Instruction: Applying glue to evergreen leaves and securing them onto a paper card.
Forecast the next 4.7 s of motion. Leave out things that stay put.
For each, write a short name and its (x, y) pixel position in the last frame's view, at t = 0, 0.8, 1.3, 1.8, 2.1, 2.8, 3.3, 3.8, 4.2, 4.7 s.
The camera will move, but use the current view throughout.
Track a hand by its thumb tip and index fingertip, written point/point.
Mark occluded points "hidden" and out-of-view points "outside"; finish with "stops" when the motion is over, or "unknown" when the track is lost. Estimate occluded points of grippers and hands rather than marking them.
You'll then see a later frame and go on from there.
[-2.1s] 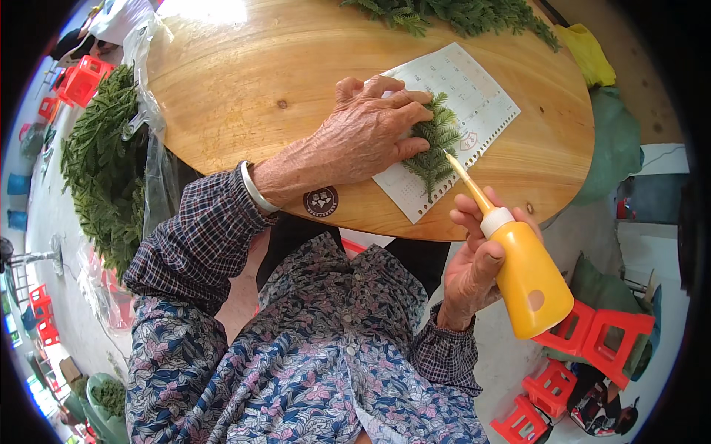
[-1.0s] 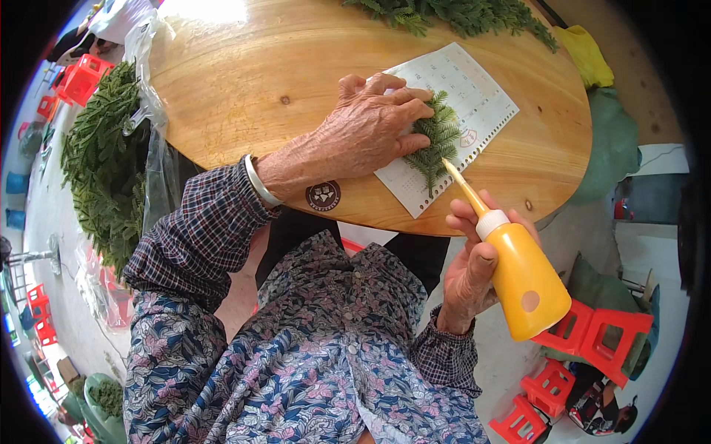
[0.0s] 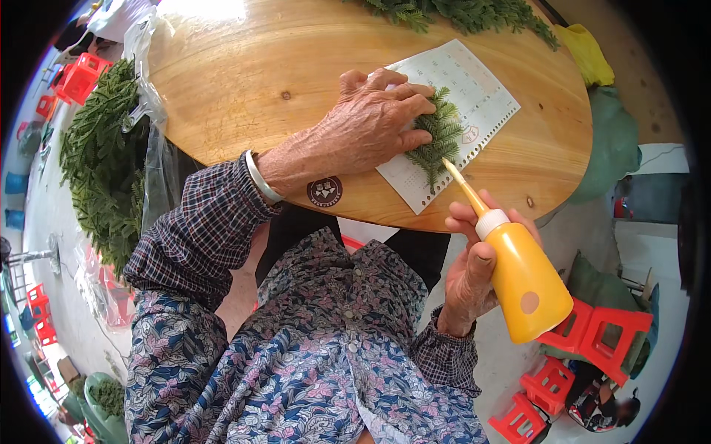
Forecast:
yellow glue squeeze bottle: hidden (524, 282) (522, 287) (519, 292) (517, 296) (518, 302) (517, 308) (515, 314) (513, 319) (509, 328)

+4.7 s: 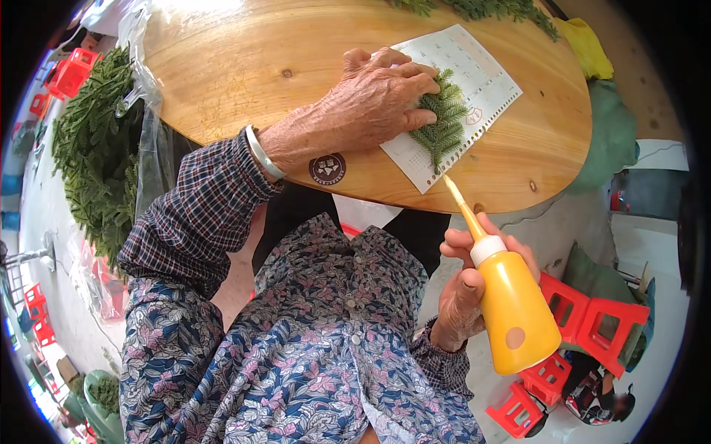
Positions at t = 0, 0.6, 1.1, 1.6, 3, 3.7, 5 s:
yellow glue squeeze bottle: (513, 306) (511, 311) (552, 289) (550, 165) (532, 197) (528, 201) (548, 225)
evergreen sprig: (441, 118) (442, 119) (440, 120) (399, 64) hidden hidden hidden
evergreen sprig: hidden hidden hidden hidden hidden outside (399, 93)
left hand: (427, 117)/(428, 94) (426, 118)/(426, 96) (425, 119)/(429, 103) (368, 63)/(363, 56) (244, 25)/(248, 13) outside (391, 141)/(400, 125)
right hand: (471, 280)/(516, 233) (473, 288)/(515, 240) (531, 268)/(546, 224) (532, 142)/(519, 131) (513, 177)/(512, 158) (502, 177)/(505, 159) (546, 209)/(539, 174)

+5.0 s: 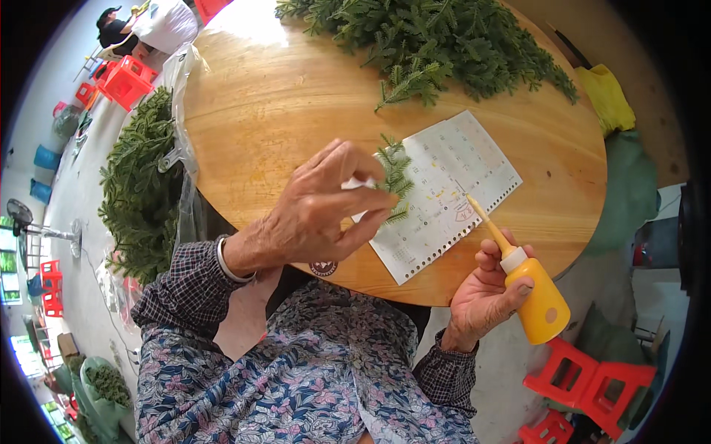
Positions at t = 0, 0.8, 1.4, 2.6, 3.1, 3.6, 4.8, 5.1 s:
yellow glue squeeze bottle: (534, 296) (539, 289) (518, 239) (514, 234) (516, 237) hidden hidden (527, 257)
evergreen sprig: (392, 178) (414, 185) (421, 187) (426, 188) (427, 190) (427, 189) (429, 183) (429, 183)
left hand: (383, 222)/(391, 208) (396, 213)/(405, 184) (406, 216)/(415, 184) (412, 218)/(419, 186) (411, 220)/(419, 185) (413, 222)/(412, 185) (417, 216)/(415, 177) (417, 215)/(415, 177)
right hand: (531, 282)/(531, 245) (533, 272)/(530, 237) (465, 210)/(492, 183) stops

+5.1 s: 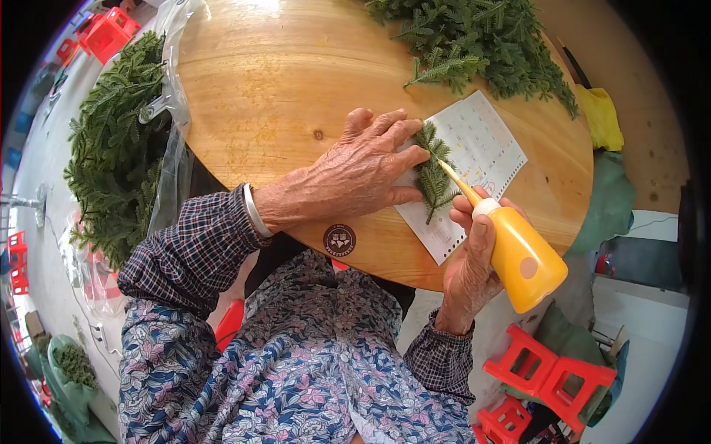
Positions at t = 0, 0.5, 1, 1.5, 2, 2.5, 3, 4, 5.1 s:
yellow glue squeeze bottle: (521, 254) (518, 263) (515, 272) (512, 281) (506, 291) (493, 290) (437, 294) (499, 290) (513, 296)
evergreen sprig: (432, 168) (432, 168) (431, 168) (431, 167) (431, 167) (424, 166) (400, 172) (420, 170) (435, 160)

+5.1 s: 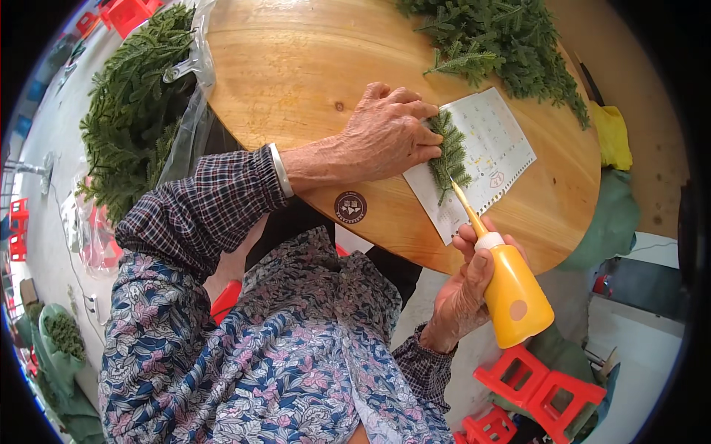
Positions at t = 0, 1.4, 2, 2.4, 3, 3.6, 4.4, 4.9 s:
yellow glue squeeze bottle: (512, 291) (501, 314) (497, 320) (504, 324) (513, 329) (522, 156) (532, 175) (523, 183)
right hand: (485, 249)/(508, 235) (471, 273)/(504, 261) (465, 279)/(501, 267) unknown

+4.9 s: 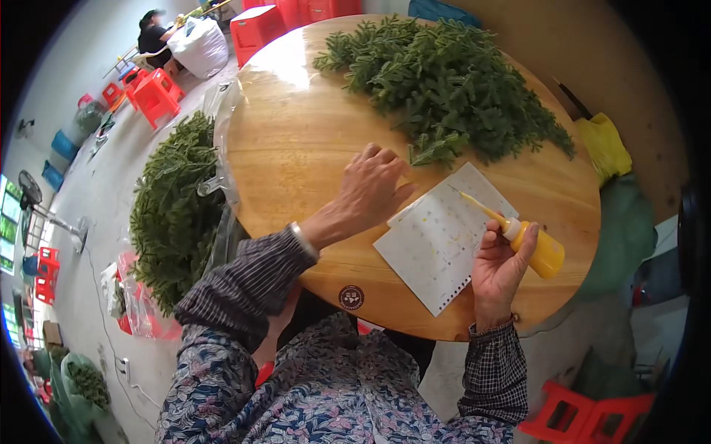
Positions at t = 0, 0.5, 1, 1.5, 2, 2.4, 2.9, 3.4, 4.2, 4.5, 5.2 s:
yellow glue squeeze bottle: (534, 246) (538, 240) (539, 253) (553, 254) (556, 257) (555, 257) (549, 257) (543, 258) (547, 260) (536, 255) hidden
evergreen sprig: (437, 149) (438, 142) (437, 227) (446, 220) (452, 221) (451, 221) (454, 222) stops
left hand: (405, 186)/(402, 177) (409, 165)/(409, 152) (420, 259)/(424, 251) (424, 260)/(428, 241) (439, 240)/(435, 231) (425, 239)/(433, 223) (433, 241)/(446, 214) (433, 245)/(442, 212) (437, 242)/(441, 210) (437, 244)/(443, 212) (445, 246)/(451, 215)
right hand: (535, 226)/(516, 219) (539, 219)/(521, 210) (542, 229)/(525, 224) (552, 230)/(535, 219) (548, 233)/(535, 220) (541, 233)/(529, 219) (526, 235)/(524, 217) (510, 235)/(520, 216) (523, 238)/(522, 218) (506, 234)/(511, 215) unknown

